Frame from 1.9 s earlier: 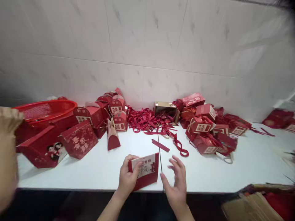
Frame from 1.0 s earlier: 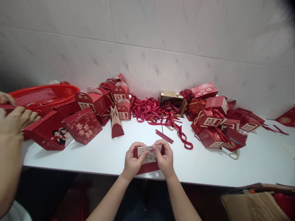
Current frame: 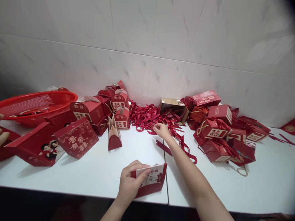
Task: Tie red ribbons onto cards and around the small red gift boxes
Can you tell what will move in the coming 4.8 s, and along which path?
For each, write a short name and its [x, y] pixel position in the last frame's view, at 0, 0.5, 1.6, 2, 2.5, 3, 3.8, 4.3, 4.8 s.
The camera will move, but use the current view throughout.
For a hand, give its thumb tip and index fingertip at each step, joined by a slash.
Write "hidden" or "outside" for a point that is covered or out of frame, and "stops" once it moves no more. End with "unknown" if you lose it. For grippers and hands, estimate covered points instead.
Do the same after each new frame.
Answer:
red gift box with white illustrated panel: [150, 180] [150, 180] [146, 187] outside outside outside [147, 182] [144, 185] [145, 187]
red ribbon handle strip: hidden [154, 127] [159, 150] [175, 218] [165, 214] [165, 216] [169, 208] [152, 175] [152, 179]
left hand: [149, 169]/[150, 171] [149, 170]/[150, 171] [141, 193]/[143, 191] outside outside outside [146, 169]/[146, 166] [145, 180]/[145, 171] [147, 180]/[146, 172]
right hand: [152, 126]/[152, 127] [151, 126]/[152, 124] [163, 151]/[159, 153] [179, 211]/outside [173, 208]/[176, 220] [180, 216]/outside [177, 200]/[179, 200] [150, 172]/[149, 173] [152, 173]/[149, 176]

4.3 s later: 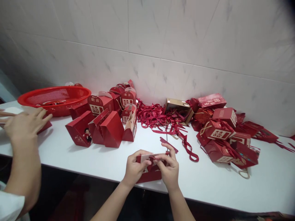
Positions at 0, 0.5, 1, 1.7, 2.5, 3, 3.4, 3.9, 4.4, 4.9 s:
red gift box with white illustrated panel: [150, 168] [151, 169] [154, 168] [153, 169] [156, 171] [156, 172] [154, 175] [156, 172] [151, 172] [150, 172]
red ribbon handle strip: [158, 161] [157, 163] [168, 166] [165, 169] [183, 165] [173, 165] [173, 173] [177, 182] [164, 177] [159, 173]
left hand: [152, 162]/[152, 157] [154, 163]/[152, 157] [158, 175]/[155, 173] [153, 168]/[153, 168] [157, 179]/[157, 177] [156, 180]/[157, 180] [159, 186]/[158, 179] [157, 179]/[157, 177] [153, 166]/[153, 164] [152, 163]/[150, 162]
right hand: [156, 158]/[154, 159] [158, 159]/[155, 160] [156, 168]/[166, 157] [164, 176]/[159, 174] [185, 166]/[197, 165] [171, 165]/[170, 152] [164, 170]/[166, 161] [170, 182]/[173, 168] [166, 172]/[163, 168] [165, 169]/[159, 166]

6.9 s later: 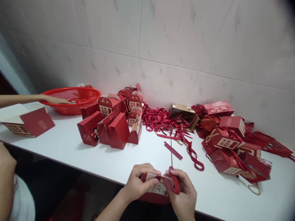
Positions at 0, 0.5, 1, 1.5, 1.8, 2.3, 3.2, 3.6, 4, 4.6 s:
red gift box with white illustrated panel: [156, 189] [152, 194] [157, 190] [160, 187] [160, 188] [162, 188] [157, 187] [158, 187] [159, 188] [162, 190]
red ribbon handle strip: [173, 183] [173, 185] [173, 187] [177, 197] [179, 189] [184, 197] [174, 200] [174, 203] [174, 194] [172, 190]
left hand: [160, 183]/[162, 176] [156, 192]/[165, 178] [163, 187]/[159, 176] [163, 193]/[160, 188] [162, 194]/[159, 191] [162, 196]/[160, 194] [162, 197]/[160, 193] [161, 194]/[156, 186] [160, 191]/[158, 183] [163, 188]/[167, 186]

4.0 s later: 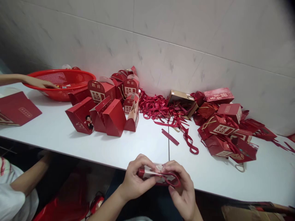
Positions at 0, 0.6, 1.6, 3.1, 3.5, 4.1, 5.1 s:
red gift box with white illustrated panel: [157, 174] [159, 175] [169, 172] hidden hidden hidden hidden
red ribbon handle strip: [171, 179] [169, 175] [174, 167] hidden hidden hidden hidden
red gift box with gold floral lettering: [99, 115] [99, 115] [99, 115] hidden [98, 114] [88, 149] [151, 156]
left hand: [157, 176]/[156, 169] [161, 174]/[164, 172] [170, 168]/[168, 171] unknown
right hand: [169, 184]/[166, 172] [163, 177]/[167, 173] [177, 177]/[173, 167] [184, 161]/[181, 159] unknown

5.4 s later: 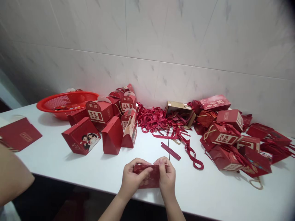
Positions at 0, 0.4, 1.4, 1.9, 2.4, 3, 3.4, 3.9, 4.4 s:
red gift box with gold floral lettering: [148, 176] [147, 174] [146, 170] [144, 176] [149, 198] outside outside outside [148, 196]
red ribbon handle strip: hidden hidden [156, 136] [159, 136] [170, 154] outside outside outside [159, 217]
left hand: [150, 167]/[148, 167] [149, 164]/[148, 164] [149, 164]/[146, 165] [149, 164]/[146, 165] [151, 181]/[148, 183] outside outside [156, 219]/outside [148, 173]/[147, 175]
right hand: [161, 158]/[157, 167] [161, 157]/[158, 166] [153, 128]/[155, 126] [157, 128]/[158, 127] [171, 150]/[170, 151] [168, 188]/[163, 194] [162, 194]/[160, 200] [159, 192]/[156, 202] [165, 187]/[163, 191]

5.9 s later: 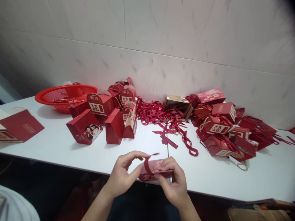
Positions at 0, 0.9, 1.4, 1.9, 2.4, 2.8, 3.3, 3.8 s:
red gift box with gold floral lettering: [156, 170] [155, 173] [153, 173] [151, 171] [148, 179] [149, 180] [155, 174] [172, 158]
red ribbon handle strip: [147, 165] [144, 171] [143, 174] [143, 180] [142, 188] [144, 188] [152, 171] [176, 142]
left hand: [143, 161]/[148, 158] [141, 167]/[140, 166] [141, 170]/[141, 170] [141, 179]/[141, 180] [143, 186]/[143, 186] [146, 186]/[147, 176] [152, 174]/[154, 171] [147, 157]/[139, 138]
right hand: [158, 173]/[162, 172] [157, 177]/[160, 175] [156, 176]/[159, 175] [154, 178]/[159, 178] [152, 181]/[157, 185] [153, 182]/[159, 188] [159, 172]/[164, 179] [187, 154]/[185, 153]

